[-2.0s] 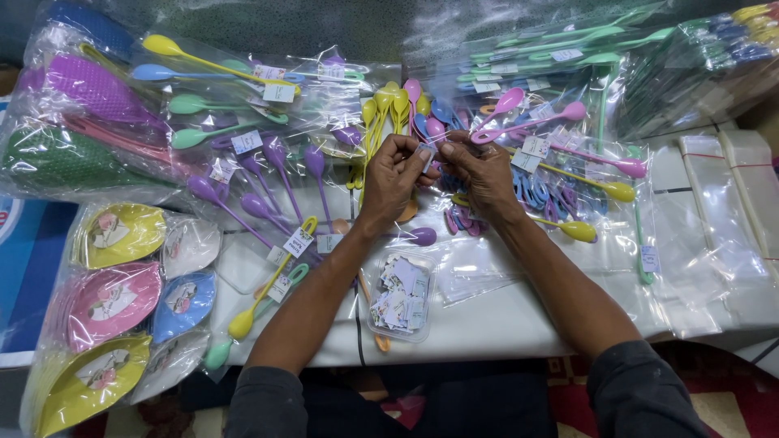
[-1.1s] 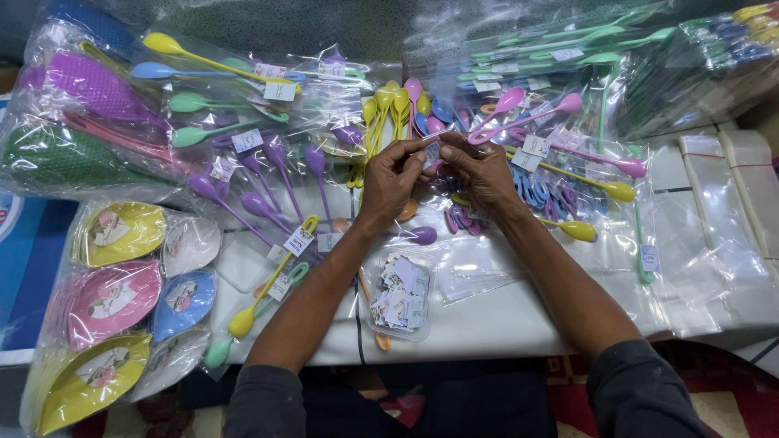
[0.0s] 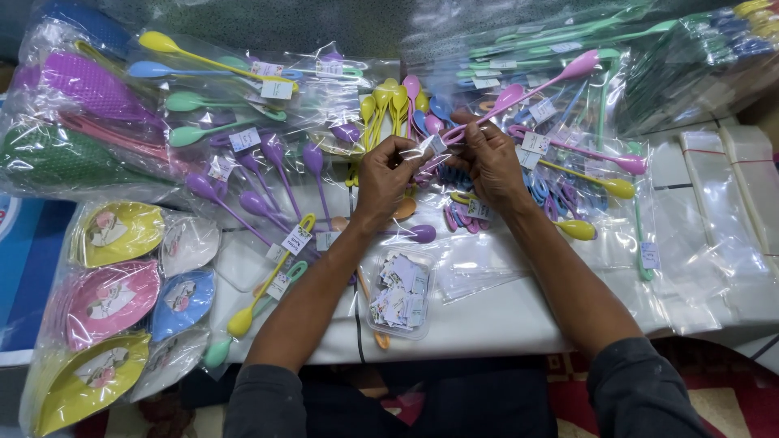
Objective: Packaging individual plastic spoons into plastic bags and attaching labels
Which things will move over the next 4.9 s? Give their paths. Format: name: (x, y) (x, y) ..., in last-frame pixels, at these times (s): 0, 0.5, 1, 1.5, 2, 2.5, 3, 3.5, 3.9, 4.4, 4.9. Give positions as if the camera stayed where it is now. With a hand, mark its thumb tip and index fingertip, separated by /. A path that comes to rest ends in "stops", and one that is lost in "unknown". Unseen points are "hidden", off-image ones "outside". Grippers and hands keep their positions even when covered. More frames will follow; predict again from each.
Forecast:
pink spoon in clear bag: (521, 99) (518, 102) (532, 108) (530, 113) (521, 114) (527, 111) (522, 108) (517, 112) (516, 110) (488, 96) (528, 85)
small white paper label: (431, 146) (431, 146) (445, 133) (445, 128) (455, 132) (454, 130) (458, 131) (458, 129) (463, 125) (457, 121) (497, 104)
left hand: (427, 155)/(421, 152) (429, 154)/(415, 156) (419, 147)/(413, 144) (426, 152)/(430, 136) (432, 159)/(436, 141) (430, 155)/(438, 139) (435, 164)/(443, 146) (435, 165)/(444, 155) (434, 164)/(444, 151) (420, 148)/(430, 132) (422, 150)/(431, 136)
right hand: (473, 124)/(458, 118) (451, 143)/(452, 129) (464, 129)/(471, 119) (462, 129)/(469, 122) (459, 140)/(463, 134) (476, 128)/(463, 129) (483, 123)/(461, 130) (469, 126)/(453, 138) (462, 131)/(449, 146) (455, 140)/(481, 120) (482, 121)/(488, 108)

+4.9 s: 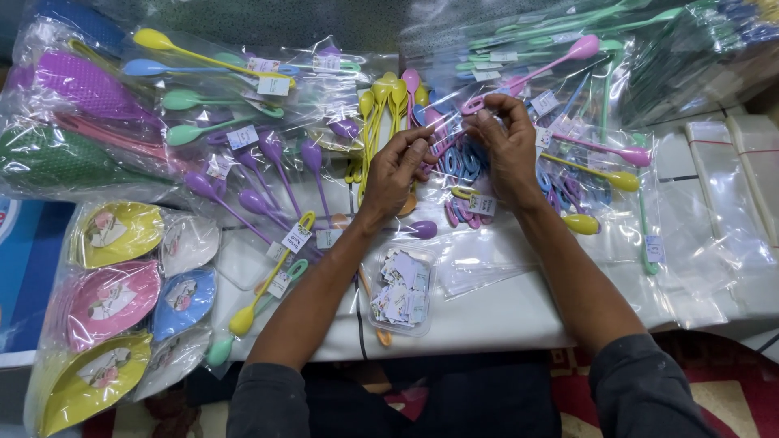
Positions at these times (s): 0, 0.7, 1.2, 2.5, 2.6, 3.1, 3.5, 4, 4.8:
pink spoon in clear bag: (531, 75) (608, 43) (592, 57) stops
small white paper label: (499, 95) (575, 65) (548, 83) stops
yellow spoon in labelled bag: (527, 209) (527, 209) (527, 209) (491, 165) (493, 157) (544, 117) (570, 106) (551, 95) (460, 89)
left hand: (422, 143)/(431, 129) (429, 151)/(435, 135) (416, 153)/(421, 146) (407, 140)/(415, 134) (406, 140)/(412, 135) (425, 153)/(421, 136) (422, 153)/(422, 140) (428, 156)/(425, 138) (417, 150)/(421, 137)
right hand: (483, 113)/(489, 99) (538, 96)/(566, 72) (458, 147)/(459, 128) (462, 174)/(463, 149) (465, 162)/(466, 155) (510, 113)/(504, 111) (546, 120)/(540, 117) (531, 108)/(519, 93) (488, 109)/(514, 73)

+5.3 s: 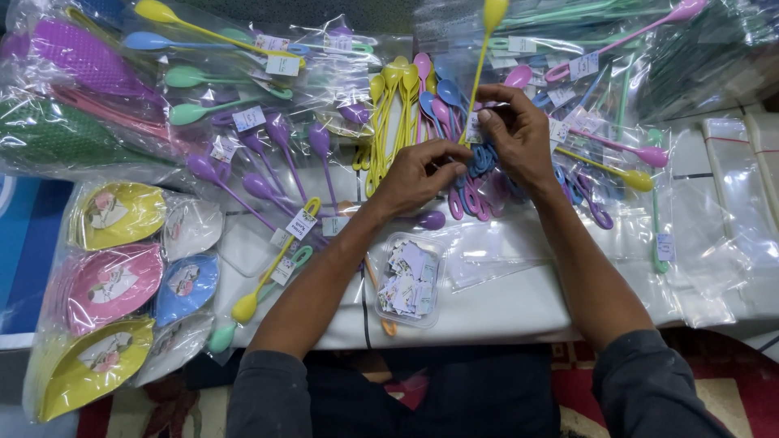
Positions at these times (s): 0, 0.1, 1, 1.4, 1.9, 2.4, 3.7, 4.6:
yellow spoon in labelled bag: (480, 71) (462, 74) (335, 52) (305, 29) stops
clear plastic bag: hidden hidden hidden hidden (512, 241) (510, 241) (468, 110) (521, 99)
left hand: (460, 172)/(470, 158) (461, 176)/(475, 160) (404, 105)/(401, 89) (406, 108)/(399, 81) (423, 151)/(419, 147) (425, 146)/(424, 145) (425, 133)/(430, 137) (434, 145)/(441, 146)
right hand: (481, 118)/(479, 93) (473, 124)/(468, 94) (448, 140)/(441, 120) (452, 137)/(445, 121) (464, 149)/(461, 136) (460, 237)/(448, 208) (456, 143)/(452, 150) (476, 140)/(488, 133)

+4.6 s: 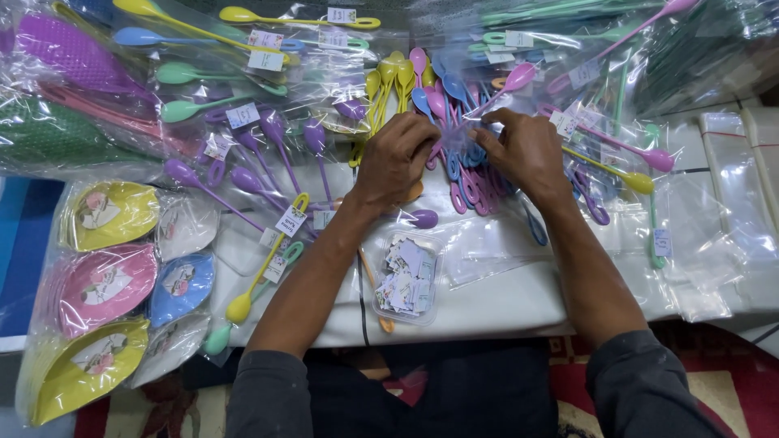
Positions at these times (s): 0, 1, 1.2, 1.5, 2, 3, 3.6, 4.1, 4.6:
long yellow plastic spoon: hidden hidden hidden hidden (401, 116) (448, 127) stops
clear plastic bag: (523, 91) (512, 85) (511, 88) (520, 85) (521, 80) (532, 74) stops
left hand: (434, 139)/(441, 140) (428, 128)/(431, 124) (428, 122)/(426, 112) (417, 135)/(416, 114) (415, 139)/(418, 126) (429, 147)/(444, 126) (429, 143)/(443, 120) stops
right hand: (477, 133)/(490, 126) (468, 121)/(491, 116) (459, 129)/(454, 129) (541, 80)/(520, 73) (496, 101)/(502, 84) (537, 78)/(533, 72) (539, 80)/(532, 75) (541, 79)/(527, 77) (524, 85)/(517, 79)

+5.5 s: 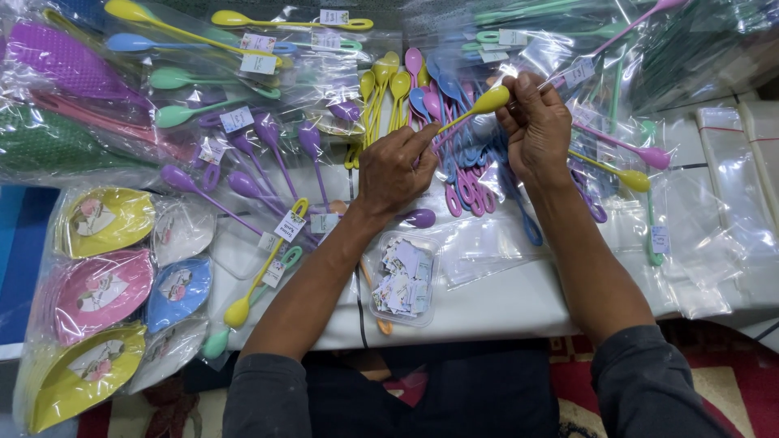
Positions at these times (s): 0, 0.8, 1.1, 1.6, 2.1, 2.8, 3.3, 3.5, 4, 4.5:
long yellow plastic spoon: (441, 130) (438, 126) (441, 123) (487, 91) (509, 92) (528, 87) (532, 85) (534, 86) (548, 77) (584, 62)
clear plastic bag: (523, 77) (523, 77) (521, 77) (514, 79) (516, 90) (522, 90) (526, 87) (528, 88) (542, 79) (576, 65)
left hand: (425, 147)/(436, 124) (421, 146)/(432, 119) (425, 143)/(436, 117) (433, 136)/(434, 117) (418, 120)/(423, 104) (431, 128)/(439, 117) (441, 138)/(447, 113) (438, 136)/(442, 114) (449, 145)/(454, 115) (435, 140)/(449, 127)
right hand: (528, 81)/(524, 76) (521, 84)/(514, 75) (486, 101)/(485, 90) (491, 94)/(492, 82) (516, 86)/(502, 79) (492, 99)/(481, 91) (485, 101)/(475, 90) (488, 100)/(478, 90) (476, 105)/(468, 96) (489, 98)/(476, 84)

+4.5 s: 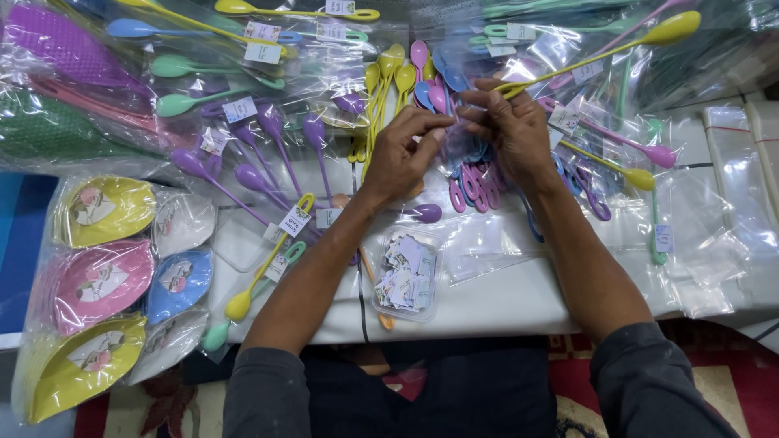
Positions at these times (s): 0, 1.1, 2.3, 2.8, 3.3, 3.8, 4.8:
long yellow plastic spoon: (593, 60) (596, 52) (473, 57) (475, 57) (476, 59) stops
clear plastic bag: (584, 62) (587, 55) (471, 60) (473, 61) (473, 62) stops
small printed paper label: hidden hidden hidden hidden hidden (414, 242) (429, 186)
left hand: (440, 137)/(454, 124) (442, 226)/(435, 194) (425, 135)/(432, 114) (419, 136)/(427, 118) stops
right hand: (495, 95)/(481, 81) (500, 89)/(491, 84) (440, 228)/(431, 217) (417, 285)/(404, 258) (422, 258)/(416, 255) (415, 252)/(412, 248) (454, 171)/(451, 166)

